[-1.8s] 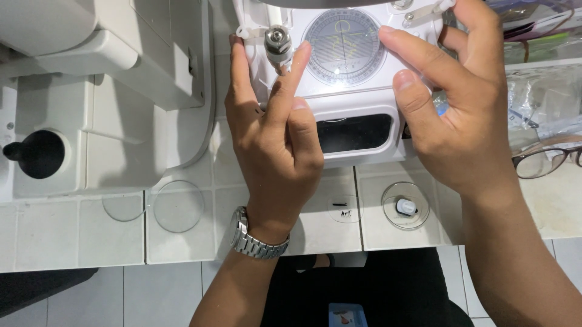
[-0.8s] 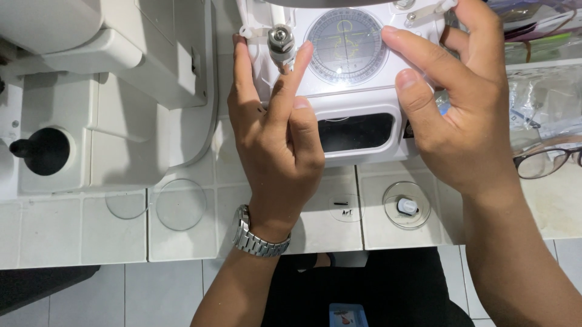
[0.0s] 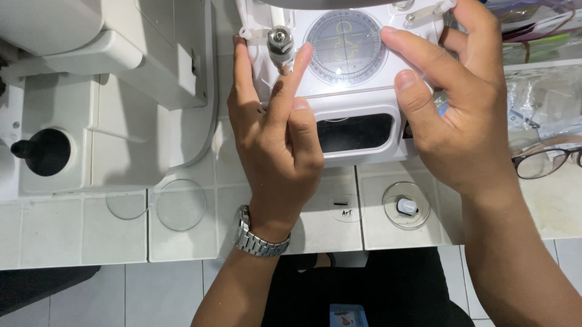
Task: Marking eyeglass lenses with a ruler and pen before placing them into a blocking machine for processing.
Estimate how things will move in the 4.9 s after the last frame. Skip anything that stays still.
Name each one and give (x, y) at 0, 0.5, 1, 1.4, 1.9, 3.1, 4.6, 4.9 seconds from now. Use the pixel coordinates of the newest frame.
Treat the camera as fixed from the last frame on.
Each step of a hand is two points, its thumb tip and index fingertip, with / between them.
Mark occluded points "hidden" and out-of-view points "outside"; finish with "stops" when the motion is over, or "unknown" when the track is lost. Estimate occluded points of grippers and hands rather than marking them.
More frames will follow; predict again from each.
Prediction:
clear round lens: (181, 204) (181, 204) (181, 204) (181, 204) (213, 212) (227, 226) stops
clear plastic bag with paper slip: (533, 109) (533, 109) (533, 109) (533, 109) (533, 109) (533, 109) outside outside
clear-framed eyeglasses: hidden hidden (485, 126) (485, 126) (485, 126) (485, 126) outside outside
left hand: (288, 104)/(304, 56) (288, 103)/(298, 57) (226, 255)/(230, 223) (196, 253)/(164, 234) (227, 232)/(178, 210) (419, 232)/(417, 204) outside outside
right hand: (406, 71)/(390, 39) (410, 74)/(394, 41) (356, 242)/(348, 224) (357, 240)/(351, 216) (357, 235)/(355, 212) outside outside outside

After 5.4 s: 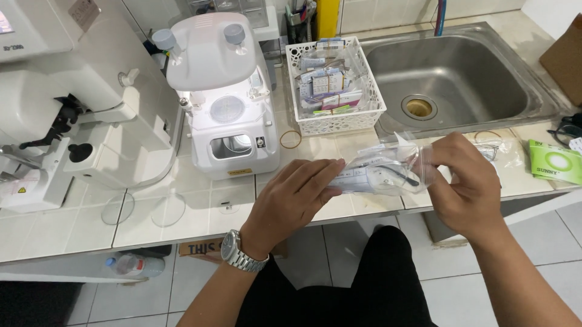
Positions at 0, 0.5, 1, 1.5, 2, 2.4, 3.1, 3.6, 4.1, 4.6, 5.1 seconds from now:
clear plastic bag with paper slip: (375, 174) (373, 181) (367, 184) (360, 202) (346, 158) (337, 147) stops
clear-framed eyeglasses: (387, 174) (390, 176) (409, 168) (484, 205) (510, 202) (464, 208) (359, 226) (355, 231) (292, 212) (274, 195) (265, 191)
left hand: (340, 191)/(340, 165) (377, 205)/(375, 160) (363, 200)/(370, 175) (355, 208)/(348, 201) (356, 180)/(351, 146) (332, 156)/(333, 144) (314, 211)/(331, 215) (299, 216)/(299, 204) (268, 203)/(289, 198) (253, 207)/(271, 185) (248, 198)/(264, 181)
right hand: (422, 163)/(415, 165) (424, 160)/(425, 159) (457, 155)/(460, 152) (548, 197)/(522, 196) (540, 200)/(554, 198) (495, 214)/(513, 204) (404, 240)/(395, 239) (406, 230)/(389, 230) (340, 89)/(327, 91) (294, 7)/(294, 11) outside

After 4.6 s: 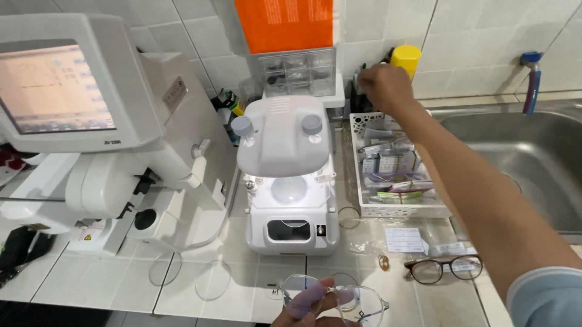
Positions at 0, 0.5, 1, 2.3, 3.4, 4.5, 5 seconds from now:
clear-framed eyeglasses: (332, 298) (320, 283) (342, 277) (284, 272) (282, 271) (220, 305) (241, 318)
pale plastic ruler: hidden (369, 55) (337, 279) (319, 264) (293, 289) (252, 310) (276, 322)
left hand: (309, 314)/(329, 283) (302, 295)/(319, 269) (325, 284)/(334, 254) (269, 291)/(277, 263) (273, 291)/(276, 262) (200, 284)/(217, 280) (237, 319)/(218, 312)
right hand: (364, 79)/(363, 82) (373, 34)/(375, 39) (416, 274)/(416, 267) (348, 253)/(359, 250) (404, 144)/(405, 116) unknown

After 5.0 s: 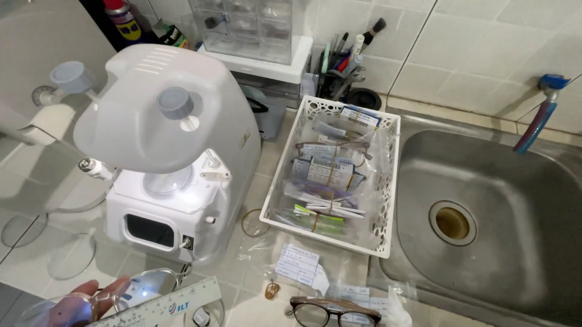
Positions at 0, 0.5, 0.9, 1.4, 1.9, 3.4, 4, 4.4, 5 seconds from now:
clear-framed eyeglasses: (118, 295) (114, 303) (90, 323) (104, 315) (96, 315) (100, 310) (105, 313) (83, 316) (105, 305)
pale plastic ruler: (159, 307) (122, 325) outside outside outside outside outside outside (110, 324)
slim silver tool: hidden hidden hidden hidden hidden (332, 85) (326, 99) (332, 75) (332, 76)
left hand: (107, 299)/(94, 283) outside/(113, 288) outside/(92, 307) outside/(101, 303) outside/(94, 303) outside/(97, 297) outside/(100, 296) outside/(85, 299) outside/(99, 296)

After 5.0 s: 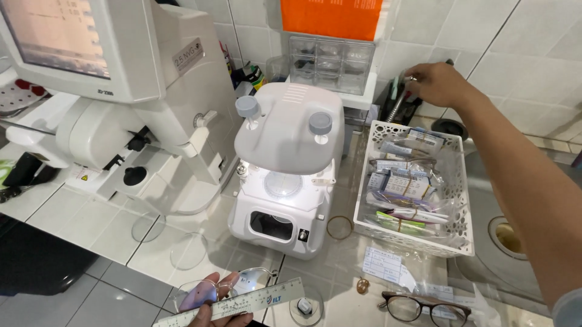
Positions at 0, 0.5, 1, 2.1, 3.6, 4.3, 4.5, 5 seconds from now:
clear-framed eyeglasses: (226, 288) (228, 290) (236, 278) outside outside outside outside outside
pale plastic ruler: (231, 304) (234, 305) (242, 297) outside outside outside outside outside
gray marker pen: hidden (427, 84) (469, 47) outside outside outside outside outside
black marker cap: hidden hidden (432, 72) outside hidden hidden hidden hidden
left hand: (207, 307)/(217, 281) (209, 308)/(220, 280) (220, 298)/(227, 268) outside outside outside outside outside
right hand: (408, 85)/(404, 78) (412, 100)/(428, 79) (495, 23)/(492, 27) outside outside outside outside outside

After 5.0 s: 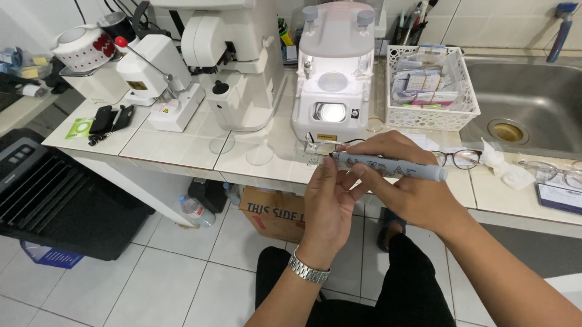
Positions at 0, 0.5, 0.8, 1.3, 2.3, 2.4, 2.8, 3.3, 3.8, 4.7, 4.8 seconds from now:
clear-framed eyeglasses: (333, 148) (336, 150) (343, 152) (344, 154) (447, 185) (450, 183) (392, 161) (396, 171) stops
pale plastic ruler: (327, 160) (333, 162) (351, 166) (352, 168) (313, 233) (317, 236) (324, 237) (374, 229) (370, 209) (369, 188) (365, 169)
gray marker pen: (389, 165) (405, 167) (437, 171) (439, 177) (496, 231) (496, 227) (429, 180) (451, 203) (458, 176) (465, 150) (489, 90)
black marker cap: hidden hidden hidden hidden hidden hidden hidden (403, 218) (390, 207) (413, 152) (436, 82)
left hand: (327, 160)/(343, 150) (324, 160)/(346, 149) (324, 158)/(347, 147) (321, 159)/(344, 151) (311, 205)/(326, 206) (315, 206)/(330, 208) (324, 210)/(337, 212) (399, 221)/(393, 219) (395, 213)/(386, 211) (384, 154)/(395, 168) (371, 138)/(390, 147)
right hand: (356, 169)/(348, 151) (373, 165)/(366, 154) (399, 167)/(395, 159) (404, 171)/(398, 162) (478, 213)/(477, 204) (483, 209)/(478, 199) (426, 177)/(412, 163) (426, 204)/(435, 184) (443, 184)/(427, 183) (434, 151)/(426, 144) (453, 96)/(447, 93)

